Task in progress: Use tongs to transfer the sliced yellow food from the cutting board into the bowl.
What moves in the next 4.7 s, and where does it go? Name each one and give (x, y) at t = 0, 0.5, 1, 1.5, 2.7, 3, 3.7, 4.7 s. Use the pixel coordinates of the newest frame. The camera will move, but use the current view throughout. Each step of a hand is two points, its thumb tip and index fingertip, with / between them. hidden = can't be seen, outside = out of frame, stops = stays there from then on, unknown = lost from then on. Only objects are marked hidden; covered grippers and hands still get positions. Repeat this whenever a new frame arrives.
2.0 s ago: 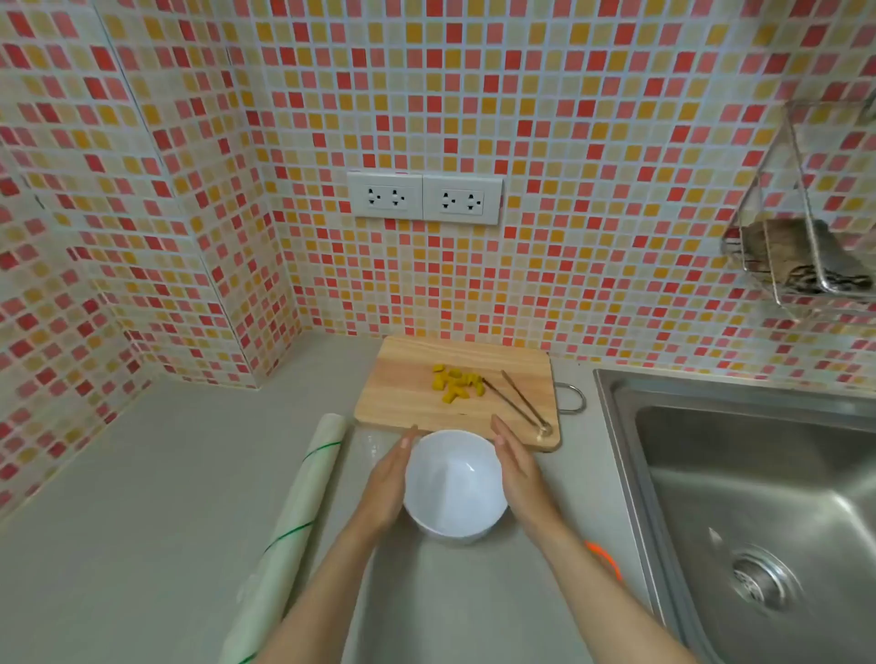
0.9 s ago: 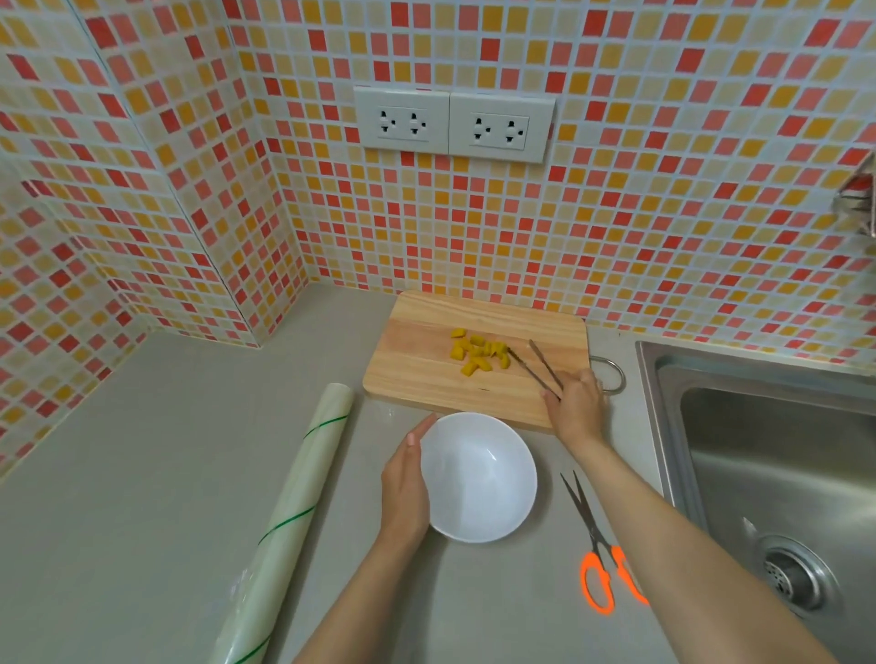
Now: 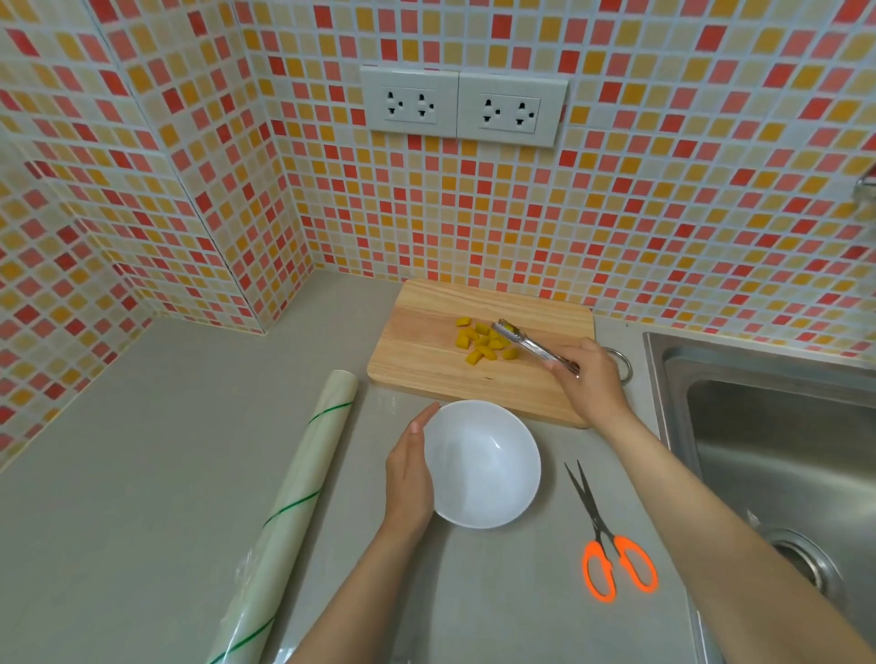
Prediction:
metal tongs: (537, 348) (530, 401) (502, 369) (508, 444) (521, 400) (526, 424) (521, 355) (536, 392)
yellow food piece: (506, 329) (497, 473) stops
yellow food piece: hidden (474, 359) (474, 356) (463, 441) (450, 497) stops
yellow food piece: hidden hidden hidden hidden (486, 377) (445, 469) stops
yellow food piece: hidden (510, 355) (510, 355) (510, 355) (510, 355) (510, 355) (507, 350) (461, 484)
right hand: (549, 360)/(543, 343) (538, 423)/(529, 392) (512, 380)/(508, 363) (530, 455)/(513, 430) (537, 417)/(531, 395) (540, 447)/(532, 413) (540, 366)/(533, 353) (546, 416)/(543, 386)

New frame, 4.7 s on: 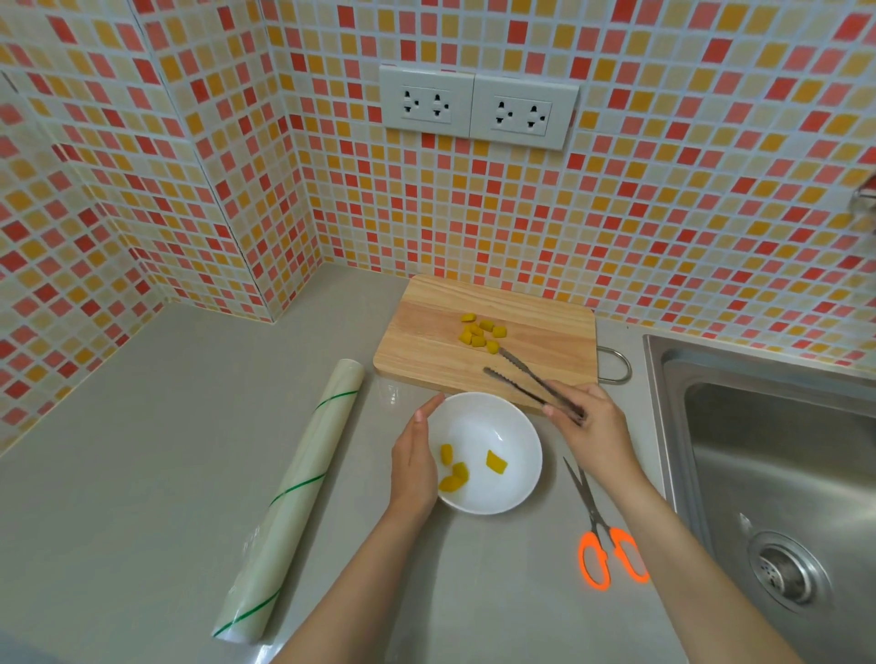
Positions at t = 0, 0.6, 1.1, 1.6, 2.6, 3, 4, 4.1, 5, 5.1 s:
metal tongs: (537, 385) (507, 350) (511, 413) (535, 360) (514, 424) (525, 390) (515, 346) (521, 365) (507, 342) (496, 336)
yellow food piece: hidden (485, 339) (471, 396) (469, 449) stops
yellow food piece: hidden hidden hidden (496, 335) (477, 411) (496, 487) stops
yellow food piece: hidden hidden hidden hidden hidden hidden (489, 327) (489, 346) (485, 495) (485, 495)
right hand: (546, 407)/(544, 379) (523, 358)/(522, 348) (527, 428)/(519, 402) (542, 375)/(552, 354) (531, 445)/(523, 418) (539, 415)/(540, 384) (527, 358)/(524, 346) (532, 380)/(528, 364) (515, 352)/(517, 342) (505, 348)/(508, 335)

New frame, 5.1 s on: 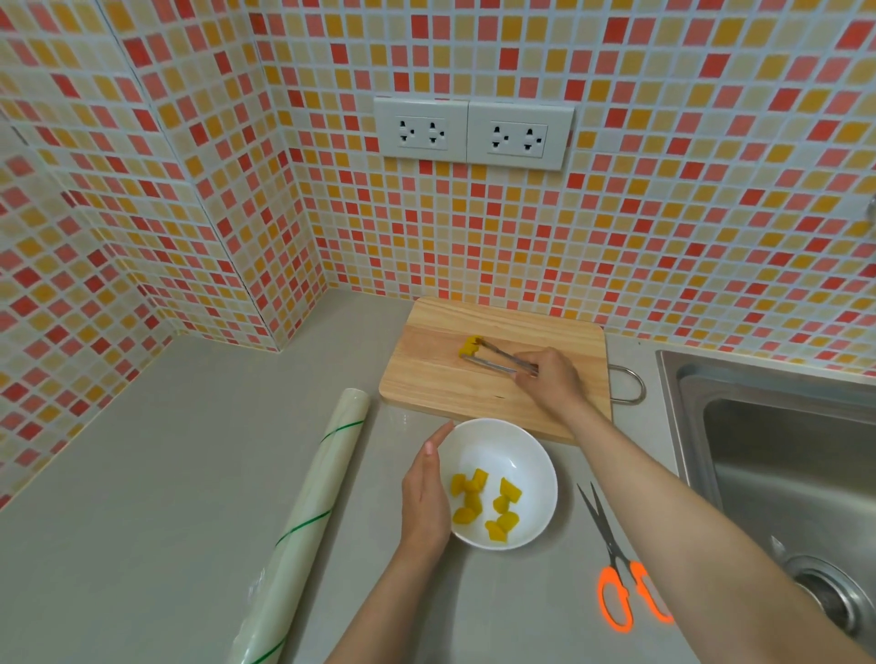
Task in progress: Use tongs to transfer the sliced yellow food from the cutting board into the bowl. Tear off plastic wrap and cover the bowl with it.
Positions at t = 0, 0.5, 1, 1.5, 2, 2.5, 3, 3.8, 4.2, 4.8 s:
metal tongs: (502, 359) (497, 356) (532, 464) (525, 362) (502, 346) (539, 431) (555, 416) (551, 385) (568, 408) (568, 408)
plastic wrap roll with green stripes: (301, 528) (301, 528) (301, 528) (301, 528) (301, 528) (301, 528) (301, 528) (301, 528) (310, 519) (313, 505)
yellow food piece: (468, 350) (472, 346) (490, 491) (490, 491) (490, 491) (490, 491) hidden hidden hidden hidden
yellow food piece: (474, 340) (474, 340) (474, 340) (474, 340) (479, 336) (500, 400) (496, 478) hidden hidden hidden
left hand: (426, 442)/(452, 422) (426, 439)/(455, 422) (425, 440)/(454, 423) (425, 441)/(455, 423) (425, 441)/(454, 423) (428, 439)/(459, 421) (429, 436)/(451, 417) (386, 424)/(404, 396) (244, 429)/(273, 408) (258, 447)/(334, 439)
right hand: (512, 372)/(515, 357) (511, 365)/(505, 356) (554, 477)/(539, 445) (535, 375)/(533, 369) (516, 356)/(514, 348) (553, 450)/(546, 423) (572, 430)/(574, 401) (534, 387)/(564, 355) (338, 470)/(355, 434) (301, 481)/(313, 446)

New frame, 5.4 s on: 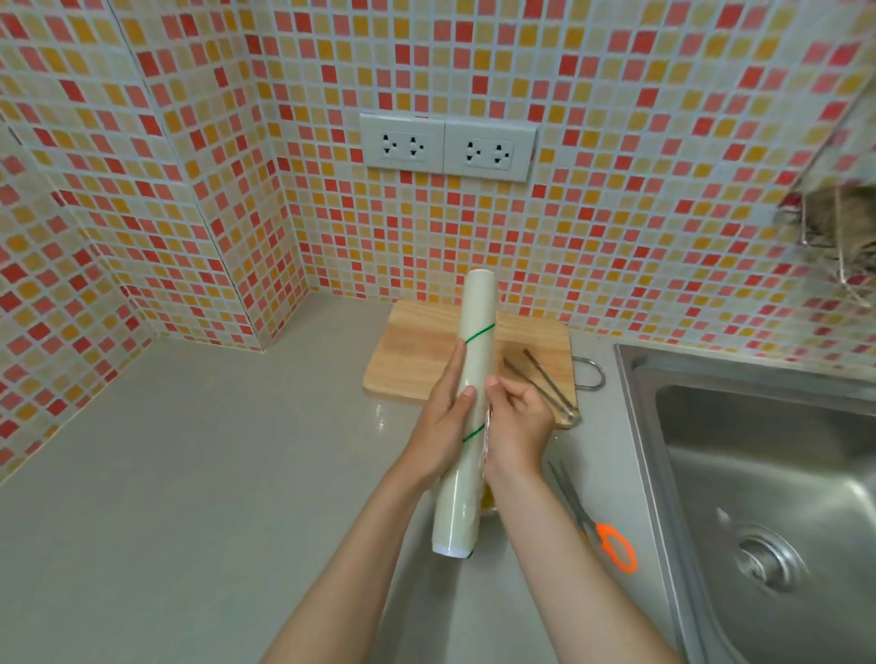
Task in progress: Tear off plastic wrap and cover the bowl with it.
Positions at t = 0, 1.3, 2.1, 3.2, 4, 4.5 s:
plastic wrap roll with green stripes: (467, 413) (443, 436) (436, 430) (441, 427) (438, 437) (417, 434)
clear plastic wrap sheet: hidden (486, 447) (487, 427) (507, 403) (480, 446) (488, 426)
left hand: (473, 386)/(463, 339) (483, 411)/(450, 345) (441, 378)/(443, 341) (454, 385)/(448, 340) (457, 387)/(447, 328) (437, 391)/(426, 339)
right hand: (489, 380)/(490, 378) (519, 360)/(496, 372) (509, 358)/(498, 374) (583, 317)/(565, 325) (499, 382)/(479, 400) (546, 372)/(534, 377)

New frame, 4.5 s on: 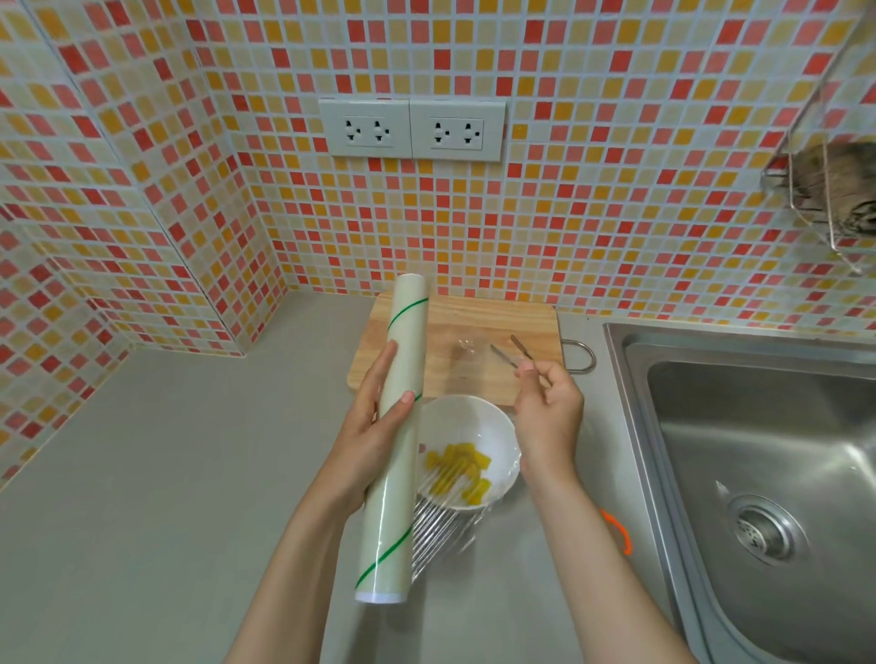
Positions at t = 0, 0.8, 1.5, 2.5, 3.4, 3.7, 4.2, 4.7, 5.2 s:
plastic wrap roll with green stripes: (397, 435) (402, 429) (376, 470) (377, 471) (380, 473) (381, 472) (376, 472) (354, 466) (360, 464)
orange-handled scissors: (615, 528) (615, 528) (615, 528) (615, 528) (615, 528) (615, 528) (615, 528) (615, 528) (558, 502)
clear plastic wrap sheet: (468, 424) (482, 410) (467, 455) (462, 454) (462, 454) (456, 450) (455, 445) (445, 445) (441, 446)
left hand: (414, 391)/(398, 337) (420, 389)/(417, 340) (393, 424)/(398, 391) (392, 423)/(398, 397) (395, 425)/(400, 399) (398, 424)/(403, 399) (377, 442)/(381, 391) (367, 431)/(355, 391) (358, 427)/(359, 394)
right hand: (527, 362)/(515, 368) (548, 352)/(539, 360) (540, 419)/(532, 426) (524, 385)/(515, 369) (550, 412)/(532, 388) (515, 423)/(515, 402) (520, 436)/(508, 419) (517, 434)/(503, 418) (590, 532)/(602, 520)

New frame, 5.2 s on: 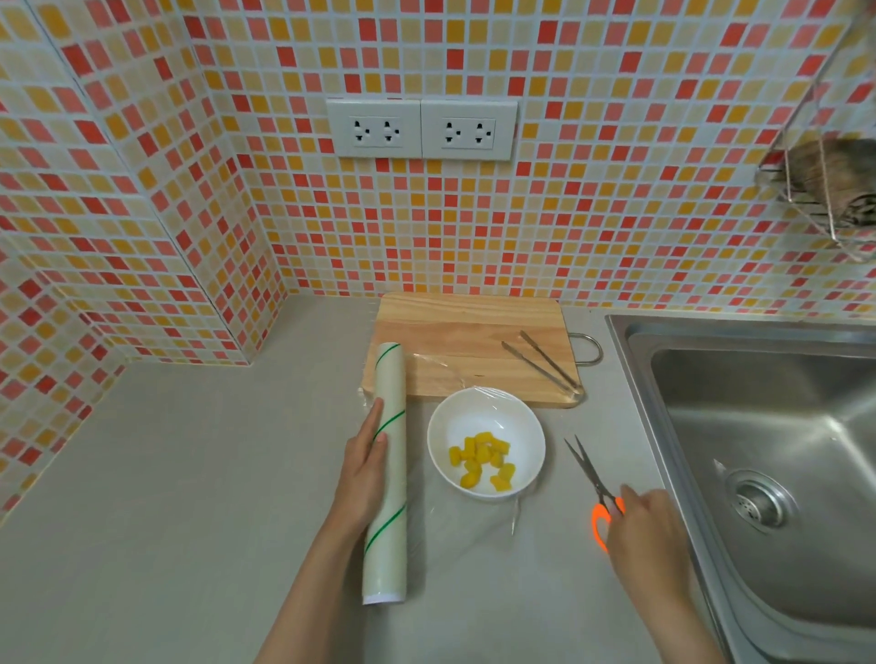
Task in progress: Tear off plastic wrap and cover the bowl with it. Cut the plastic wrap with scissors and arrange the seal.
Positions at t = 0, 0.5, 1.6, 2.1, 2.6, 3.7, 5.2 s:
plastic wrap roll with green stripes: (387, 470) (386, 468) (387, 471) (385, 471) (383, 473) (362, 476) (318, 502)
orange-handled scissors: (604, 494) (605, 555) (370, 590) (374, 567) (361, 546) (336, 493) (323, 400)
left hand: (382, 433)/(380, 399) (380, 434)/(379, 399) (377, 439)/(375, 405) (373, 439)/(372, 406) (371, 442)/(370, 408) (349, 445)/(348, 408) (312, 459)/(313, 422)
right hand: (616, 519)/(625, 507) (609, 568)/(611, 561) (386, 593)/(397, 600) (390, 565)/(403, 583) (379, 526)/(394, 560) (363, 447)/(376, 482) (363, 357)/(359, 387)

